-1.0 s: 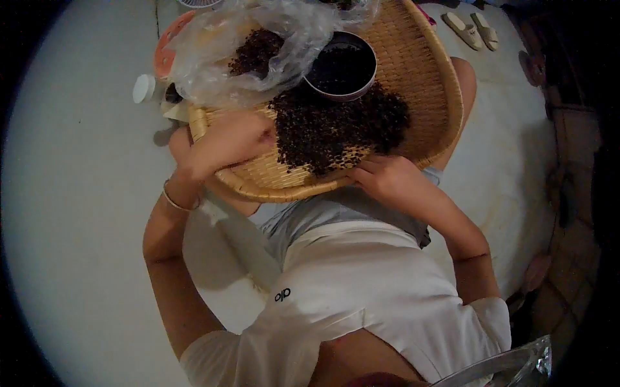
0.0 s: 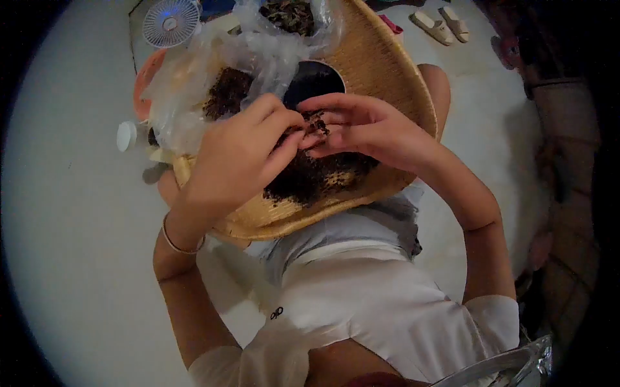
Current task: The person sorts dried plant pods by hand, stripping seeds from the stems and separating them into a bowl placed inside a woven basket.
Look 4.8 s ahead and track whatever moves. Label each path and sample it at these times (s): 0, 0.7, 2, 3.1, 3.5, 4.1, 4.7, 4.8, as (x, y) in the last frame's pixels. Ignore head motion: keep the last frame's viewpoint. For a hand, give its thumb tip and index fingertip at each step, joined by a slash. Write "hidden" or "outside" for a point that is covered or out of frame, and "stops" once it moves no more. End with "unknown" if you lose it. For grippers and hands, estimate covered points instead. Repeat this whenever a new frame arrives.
small clump of dark dried seed pods: (316, 125) (309, 68) (309, 69) (310, 80) stops
left hand: (295, 138)/(295, 127) (284, 77)/(289, 63) (288, 77)/(290, 67) (292, 78)/(293, 69) (293, 82)/(293, 74) (292, 84)/(292, 76) (284, 78)/(284, 70) (286, 79)/(289, 70)
right hand: (331, 133)/(301, 110) (323, 62)/(301, 57) (324, 63)/(304, 54) (322, 77)/(308, 72) stops

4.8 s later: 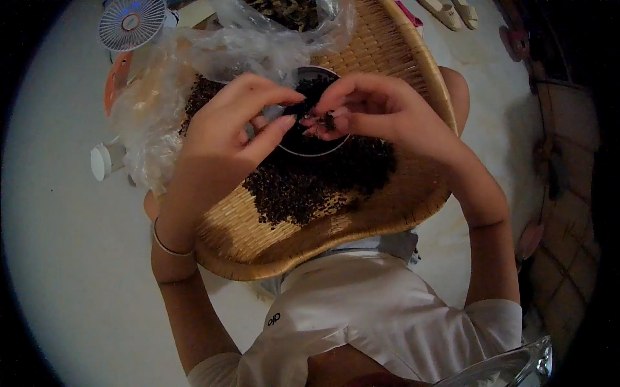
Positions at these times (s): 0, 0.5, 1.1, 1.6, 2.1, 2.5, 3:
left hand: (285, 117)/(289, 103) (285, 129)/(295, 114) (283, 127)/(290, 114) (301, 132)/(300, 116) (299, 127)/(299, 116) (299, 127)/(301, 116) (303, 129)/(301, 115)

